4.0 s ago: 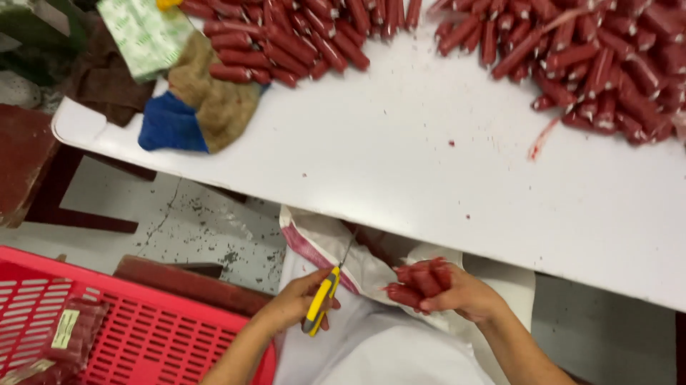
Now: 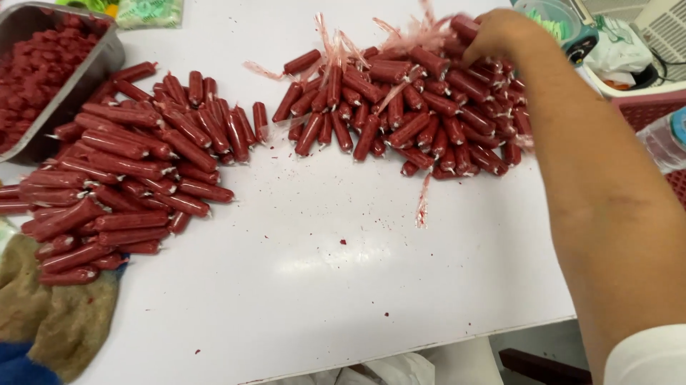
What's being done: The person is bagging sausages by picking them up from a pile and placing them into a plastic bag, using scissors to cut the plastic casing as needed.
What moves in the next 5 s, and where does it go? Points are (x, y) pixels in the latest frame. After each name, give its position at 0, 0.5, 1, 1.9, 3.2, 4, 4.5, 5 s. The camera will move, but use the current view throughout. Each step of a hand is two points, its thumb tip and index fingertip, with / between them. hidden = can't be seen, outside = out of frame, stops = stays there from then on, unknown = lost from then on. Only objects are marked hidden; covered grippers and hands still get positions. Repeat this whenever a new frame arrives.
bunch of red sausages: (463, 34) (453, 79) (531, 114) outside outside outside outside outside
right hand: (462, 65)/(474, 44) (458, 103)/(466, 67) (513, 145)/(512, 110) outside outside outside outside/(353, 378) outside/(351, 377)

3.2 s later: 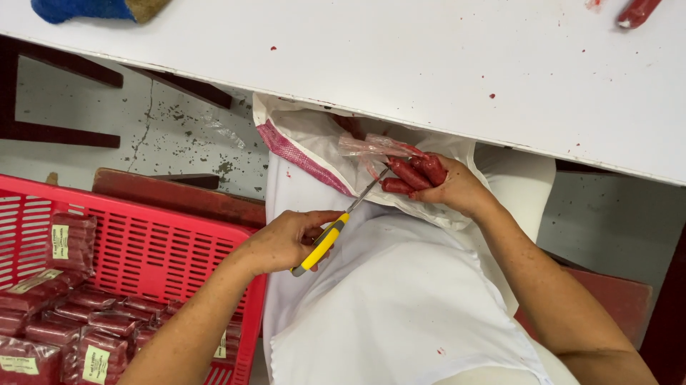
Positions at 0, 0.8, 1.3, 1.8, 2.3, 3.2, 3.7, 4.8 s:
yellow and grey scissors: (334, 229) (331, 228) (341, 219) (351, 213) (348, 220) (349, 208) (329, 190) (320, 169)
bunch of red sausages: (414, 173) (414, 171) (406, 173) (404, 173) (404, 177) (406, 180) (404, 171) outside
left hand: (328, 257)/(341, 221) (328, 259)/(339, 218) (339, 249)/(350, 209) (344, 244)/(360, 203) (339, 248)/(357, 207) (341, 230)/(359, 191) (327, 206)/(345, 183) (316, 190)/(324, 154)
right hand: (400, 203)/(405, 165) (395, 205)/(396, 164) (406, 201)/(407, 165) (407, 199)/(406, 164) (407, 202)/(401, 166) (412, 202)/(407, 171) (404, 198)/(396, 166) outside

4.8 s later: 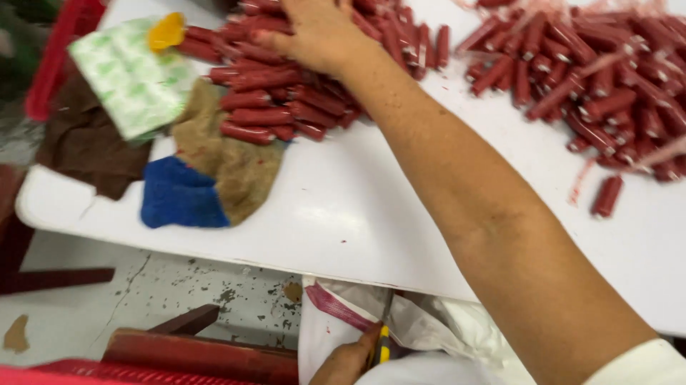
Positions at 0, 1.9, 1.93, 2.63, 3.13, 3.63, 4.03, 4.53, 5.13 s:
yellow and grey scissors: (384, 337) (359, 330) (358, 330) (357, 330) (370, 342) outside outside outside outside
bunch of red sausages: hidden (647, 97) (648, 96) outside (682, 141) (429, 307) (447, 325) (449, 324) (434, 324)
left hand: (387, 364)/(381, 318) (361, 363)/(355, 317) (359, 359)/(355, 317) (362, 310)/(357, 331) (373, 360)/(369, 320) outside outside outside outside/(421, 378)
right hand: (252, 32)/outside (669, 127)/outside (671, 128)/outside outside outside (443, 346)/(438, 307) (456, 357)/(451, 329) (456, 356)/(448, 322) (450, 360)/(440, 328)

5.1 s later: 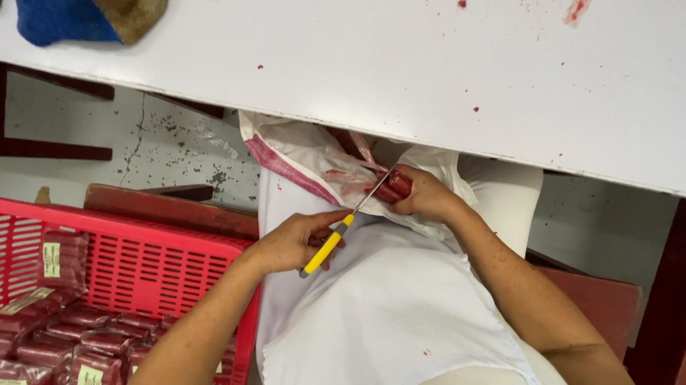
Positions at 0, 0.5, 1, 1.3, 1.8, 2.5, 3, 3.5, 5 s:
yellow and grey scissors: (338, 232) (331, 228) (331, 236) (338, 232) (321, 208) (323, 188) (318, 187) (313, 184) (278, 218)
bunch of red sausages: (391, 186) (397, 189) (400, 176) (396, 180) (425, 176) outside outside stops
bunch of red sausages: hidden hidden hidden hidden hidden hidden outside outside (501, 211)
left hand: (333, 261)/(350, 218) (326, 255)/(342, 217) (329, 262)/(343, 223) (335, 261)/(347, 219) (317, 223)/(327, 184) (315, 214)/(323, 174) (314, 206)/(317, 171) (309, 201)/(316, 170) (282, 247)/(284, 205)
right hand: (393, 212)/(390, 184) (411, 213)/(399, 183) (400, 199)/(401, 171) (394, 204)/(396, 176) (434, 203)/(387, 160) outside outside (668, 22)/outside (486, 242)/(475, 218)

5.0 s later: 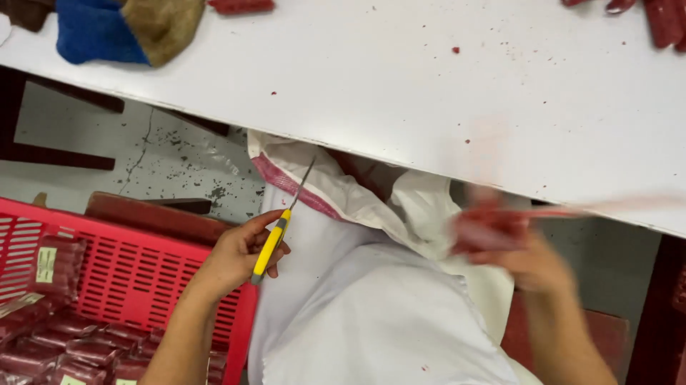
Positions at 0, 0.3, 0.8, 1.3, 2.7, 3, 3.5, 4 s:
yellow and grey scissors: (279, 229) (284, 266) (323, 246) (316, 251) (313, 242) (327, 239) (335, 234) (316, 221)
bunch of red sausages: (488, 230) (379, 182) (391, 199) (393, 206) (395, 206) (391, 208) (387, 207) (394, 152)
left hand: (281, 257)/(285, 217) (283, 299)/(296, 237) (316, 272)/(329, 235) (312, 274)/(326, 240) (306, 261)/(324, 233) (320, 261)/(337, 229) (331, 254)/(345, 222) (304, 234)/(326, 205)
right hand: (474, 259)/(464, 236) (374, 197)/(381, 187) (386, 218)/(388, 203) (393, 227)/(387, 202) (398, 232)/(385, 207) (394, 234)/(381, 209) (397, 232)/(390, 210) (394, 184)/(383, 143)

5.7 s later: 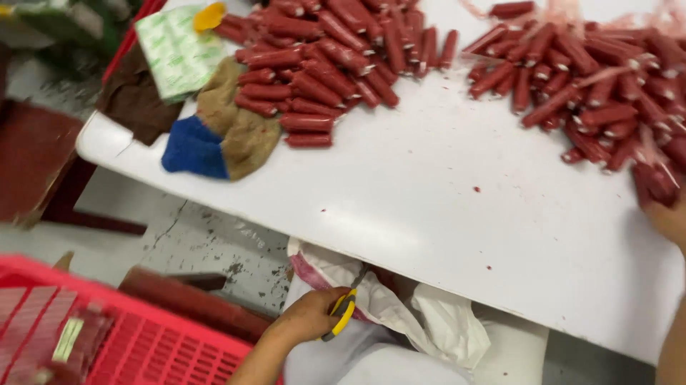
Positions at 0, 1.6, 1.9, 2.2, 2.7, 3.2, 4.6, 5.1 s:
yellow and grey scissors: (345, 306) (324, 298) (327, 306) (331, 318) (329, 384) (338, 361) (345, 361) (352, 350)
bunch of red sausages: (654, 182) outside (665, 159) outside (422, 313) (418, 320) (407, 310) (410, 310)
left hand: (336, 320)/(351, 294) (329, 296)/(326, 298) unknown
right hand: (634, 183)/(644, 164) (675, 249)/(682, 215) (650, 174)/(680, 159) (666, 266)/outside (412, 317)/(413, 305) (414, 339)/(415, 326) (415, 337)/(411, 313) (416, 337)/(416, 312)

